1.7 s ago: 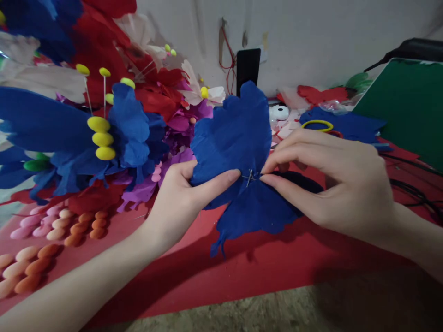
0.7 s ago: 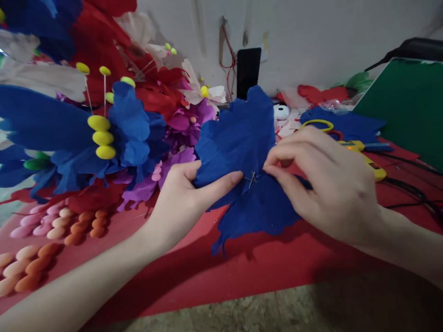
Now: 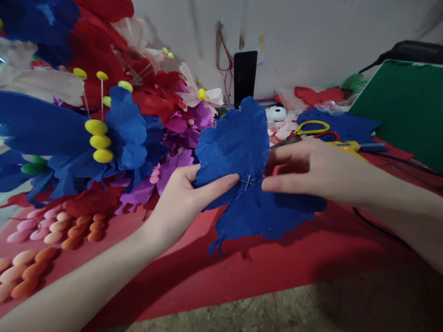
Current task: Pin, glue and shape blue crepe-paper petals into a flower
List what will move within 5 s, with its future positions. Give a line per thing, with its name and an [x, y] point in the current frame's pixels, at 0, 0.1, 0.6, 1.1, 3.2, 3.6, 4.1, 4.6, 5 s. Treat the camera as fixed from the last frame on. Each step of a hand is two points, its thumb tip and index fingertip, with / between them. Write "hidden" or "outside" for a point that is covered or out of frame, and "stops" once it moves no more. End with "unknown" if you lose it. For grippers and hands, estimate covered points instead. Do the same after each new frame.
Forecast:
blue crepe-paper butterfly-shaped petals: [248, 182] [250, 183] [254, 186] [255, 192] [237, 154] [253, 178] [257, 185] [254, 193] [256, 194]
left hand: [240, 180]/[238, 180] [242, 182]/[238, 185] [250, 191]/[250, 202] [249, 199]/[230, 219] [220, 172]/[209, 196] [239, 182]/[240, 180] [249, 196]/[243, 202] [252, 206]/[250, 202] [252, 203]/[249, 199]
right hand: [253, 183]/[249, 185] [249, 202]/[244, 197] [249, 212]/[246, 211] [249, 219]/[242, 215] [286, 118]/[286, 182] [256, 195]/[249, 193] [251, 216]/[270, 221] [249, 221]/[263, 233] [247, 220]/[267, 227]

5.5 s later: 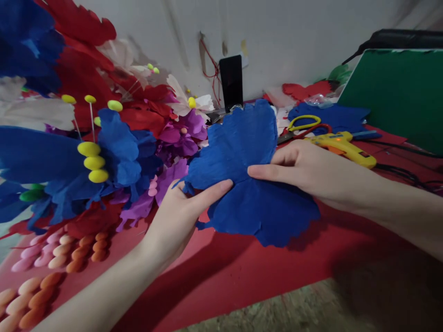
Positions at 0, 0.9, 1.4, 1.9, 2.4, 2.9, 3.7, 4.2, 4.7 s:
blue crepe-paper butterfly-shaped petals: [248, 179] [243, 181] [250, 187] [245, 195] [246, 202] [237, 175] [251, 167] [253, 189] [251, 204]
left hand: [233, 183]/[232, 175] [233, 179]/[232, 179] [229, 178]/[231, 184] [205, 218]/[230, 189] [232, 204]/[255, 193] [236, 178]/[223, 161] [193, 155]/[202, 158] [237, 200]/[238, 207] [252, 213]/[248, 202]
right hand: [242, 179]/[252, 197] [244, 186]/[240, 187] [243, 184]/[243, 182] [243, 172]/[251, 185] [245, 165]/[231, 189] [251, 186]/[248, 178] [257, 170]/[247, 166] [253, 194]/[254, 190] [244, 206]/[249, 204]

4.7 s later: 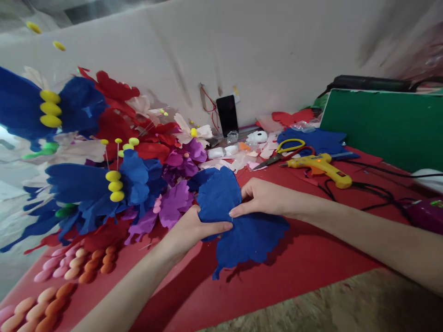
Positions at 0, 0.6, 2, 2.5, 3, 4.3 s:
blue crepe-paper butterfly-shaped petals: [234, 219] [232, 217] [234, 225] [231, 217] [245, 229] [244, 228]
left hand: [234, 227]/[232, 218] [233, 227]/[232, 215] [236, 222]/[230, 216] [235, 220]/[230, 208] [208, 194]/[211, 197] [256, 267]/[246, 221]
right hand: [228, 221]/[234, 219] [229, 221]/[245, 219] [227, 224]/[234, 221] [227, 225]/[241, 221] [248, 234]/[253, 231] [293, 160]/[295, 161]

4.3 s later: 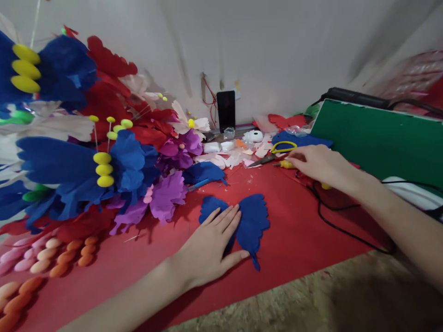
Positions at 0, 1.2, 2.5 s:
blue crepe-paper butterfly-shaped petals: [239, 221] [236, 233] [232, 238]
yellow hot glue gun: [309, 167] [303, 152] [267, 180]
left hand: [250, 257]/[240, 215] [226, 238]/[232, 226] [221, 268]/[231, 244]
right hand: [288, 159]/[289, 161] [312, 167]/[317, 154] [281, 194]/[277, 177]

